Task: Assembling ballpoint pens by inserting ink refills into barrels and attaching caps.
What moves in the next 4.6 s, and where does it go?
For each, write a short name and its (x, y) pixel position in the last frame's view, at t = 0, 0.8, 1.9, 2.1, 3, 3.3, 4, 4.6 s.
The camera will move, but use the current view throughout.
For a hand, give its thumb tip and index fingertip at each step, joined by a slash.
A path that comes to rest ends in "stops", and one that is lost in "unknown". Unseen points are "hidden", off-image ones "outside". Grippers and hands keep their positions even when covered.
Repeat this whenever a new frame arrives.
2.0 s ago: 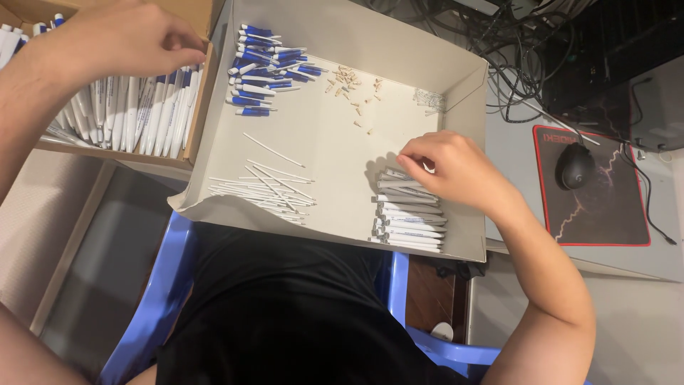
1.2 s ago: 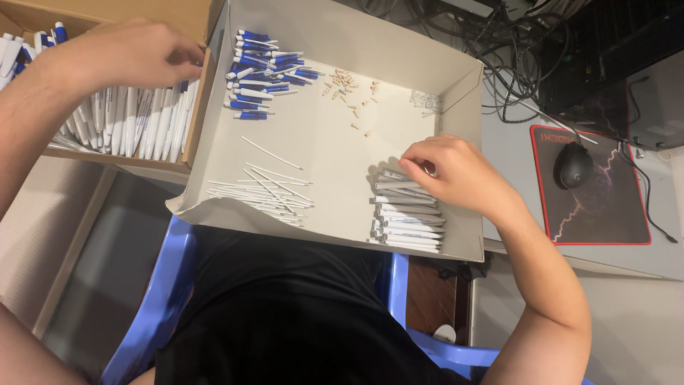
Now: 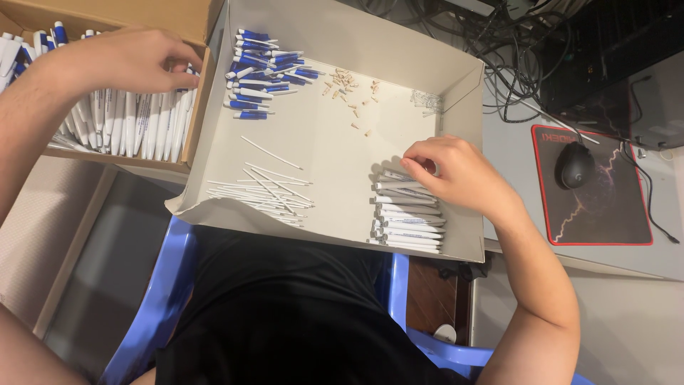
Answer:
white pen barrel: (184, 118) (243, 17) (378, 167) stops
blue and white pen cap: (192, 73) hidden (328, 164) (330, 161) (329, 156) stops
left hand: (196, 78)/(198, 76) (175, 8)/(169, 9) (325, 174)/(337, 158) (325, 171)/(338, 157) (328, 160)/(329, 158) (329, 160)/(327, 159) (329, 157)/(320, 160) (330, 159)/(318, 164)
right hand: (407, 162)/(410, 172) (409, 156)/(403, 158) (407, 167)/(390, 176) (409, 164)/(395, 177) (405, 166)/(396, 169) (409, 160)/(402, 182) (405, 171)/(398, 165) (408, 165)/(394, 176)

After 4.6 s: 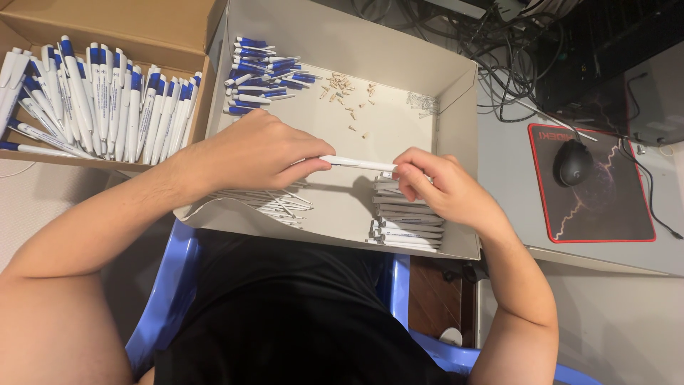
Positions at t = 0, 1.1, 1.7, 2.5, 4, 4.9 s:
white pen barrel: (372, 165) (374, 166) (371, 166) (411, 153) (409, 168) (413, 167)
blue and white pen cap: (326, 158) (326, 159) (325, 159) (331, 136) (288, 51) hidden
thin white ink refill: hidden hidden hidden (374, 147) (369, 162) (371, 160)
left hand: (325, 162)/(314, 167) (325, 161)/(315, 166) (324, 163)/(318, 166) (317, 140)/(322, 140) (267, 47)/(259, 44) (361, 164)/(363, 152)
right hand: (403, 167)/(390, 177) (398, 175)/(390, 172) (402, 170)/(382, 173) (432, 163)/(420, 157) (424, 175)/(421, 175) (430, 175)/(420, 169)

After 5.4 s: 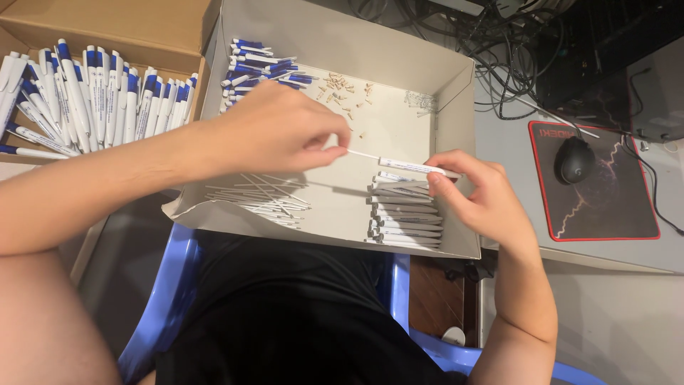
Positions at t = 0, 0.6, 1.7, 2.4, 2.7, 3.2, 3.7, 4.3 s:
white pen barrel: (414, 167) (409, 210) hidden (400, 138) (397, 124) (391, 116) hidden hidden
thin white ink refill: (363, 155) (315, 141) (342, 169) (289, 167) (271, 184) hidden hidden hidden
left hand: (336, 149)/(336, 149) (262, 132)/(269, 134) (287, 155)/(292, 158) (253, 152)/(252, 156) (230, 164)/(203, 179) (250, 138)/(244, 130) (121, 41)/(110, 29) (154, 78)/(144, 68)
right hand: (434, 174)/(422, 171) (432, 210)/(428, 211) (387, 183)/(383, 170) (429, 106)/(427, 107) (410, 122)/(416, 117) (400, 120)/(414, 124) (413, 212)/(422, 209) (400, 177)/(410, 176)

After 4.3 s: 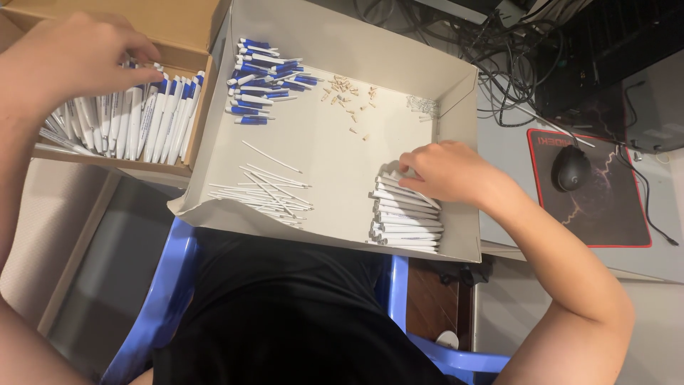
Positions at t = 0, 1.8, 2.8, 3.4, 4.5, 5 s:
white pen barrel: hidden (181, 26) (370, 148) stops
left hand: (160, 75)/(150, 65) (116, 39)/(112, 17) (329, 143)/(335, 134) (332, 147)/(337, 138) stops
right hand: (402, 180)/(412, 180) (416, 158)/(409, 152) (392, 158)/(376, 153) (396, 149)/(387, 167) (397, 148)/(388, 168) (398, 146)/(387, 162)

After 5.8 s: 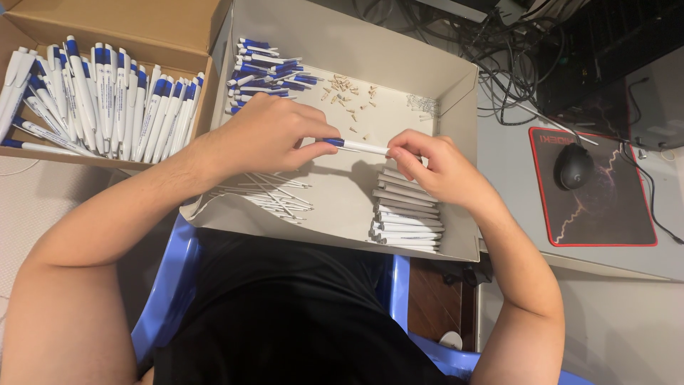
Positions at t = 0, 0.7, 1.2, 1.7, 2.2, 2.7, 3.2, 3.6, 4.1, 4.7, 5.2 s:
white pen barrel: (372, 149) (378, 152) (379, 153) (379, 153) (379, 153) (379, 153) (379, 153) (378, 153) (378, 150) (386, 145) (396, 133)
blue and white pen cap: (333, 141) (334, 143) (334, 144) (335, 145) (335, 145) (336, 145) (337, 144) (336, 143) (337, 144) (339, 136) (338, 107)
left hand: (334, 148)/(340, 140) (333, 149)/(340, 141) (334, 149)/(340, 142) (334, 149)/(340, 142) (334, 150)/(340, 142) (334, 151)/(341, 143) (335, 150)/(339, 143) (334, 147)/(342, 138) (332, 138)/(327, 151) (328, 126)/(316, 149) (322, 105)/(335, 105)
right hand: (396, 150)/(388, 159) (391, 159)/(385, 152) (391, 159)/(386, 153) (391, 160)/(384, 155) (391, 160)/(383, 154) (389, 161)/(381, 155) (390, 160)/(381, 155) (392, 157)/(379, 157) (391, 157)/(384, 153) (397, 154)/(388, 148) (405, 145)/(396, 140)

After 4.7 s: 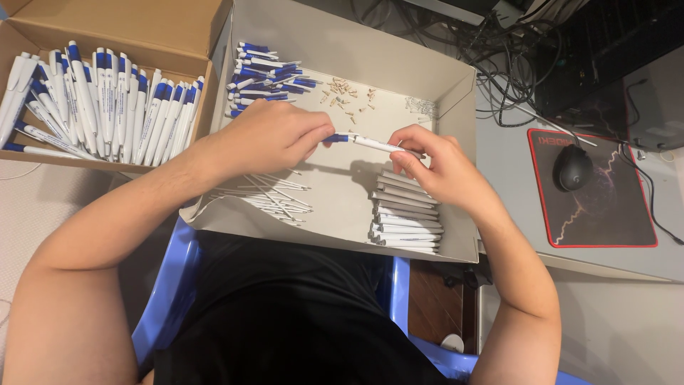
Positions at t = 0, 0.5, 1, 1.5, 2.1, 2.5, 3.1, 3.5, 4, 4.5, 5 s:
white pen barrel: (385, 147) (394, 134) (398, 129) (398, 132) (394, 138) (393, 138) (393, 140) (392, 139) (392, 141) (395, 136) (419, 134)
blue and white pen cap: (338, 138) (336, 108) (353, 59) (353, 64) (283, 46) (273, 41) (267, 41) (260, 42) stops
thin white ink refill: hidden hidden hidden hidden hidden hidden hidden hidden (356, 134) (343, 117) (325, 106)
left hand: (327, 128)/(315, 150) (321, 107)/(334, 107) (341, 56)/(348, 58) (338, 56)/(351, 65) (269, 36)/(264, 45) (239, 28)/(232, 41) (243, 36)/(248, 50) (341, 123)/(345, 111) (347, 131)/(342, 132) (311, 101)/(309, 107) (271, 93)/(269, 98)
right hand: (395, 155)/(387, 150) (403, 146)/(394, 141) (408, 139)/(405, 140) (408, 143)/(403, 144) (403, 145)/(398, 146) (403, 147)/(398, 148) (402, 147)/(397, 149) (402, 145)/(397, 149) (401, 147)/(393, 146) (405, 144)/(400, 146) (430, 142)/(422, 143)

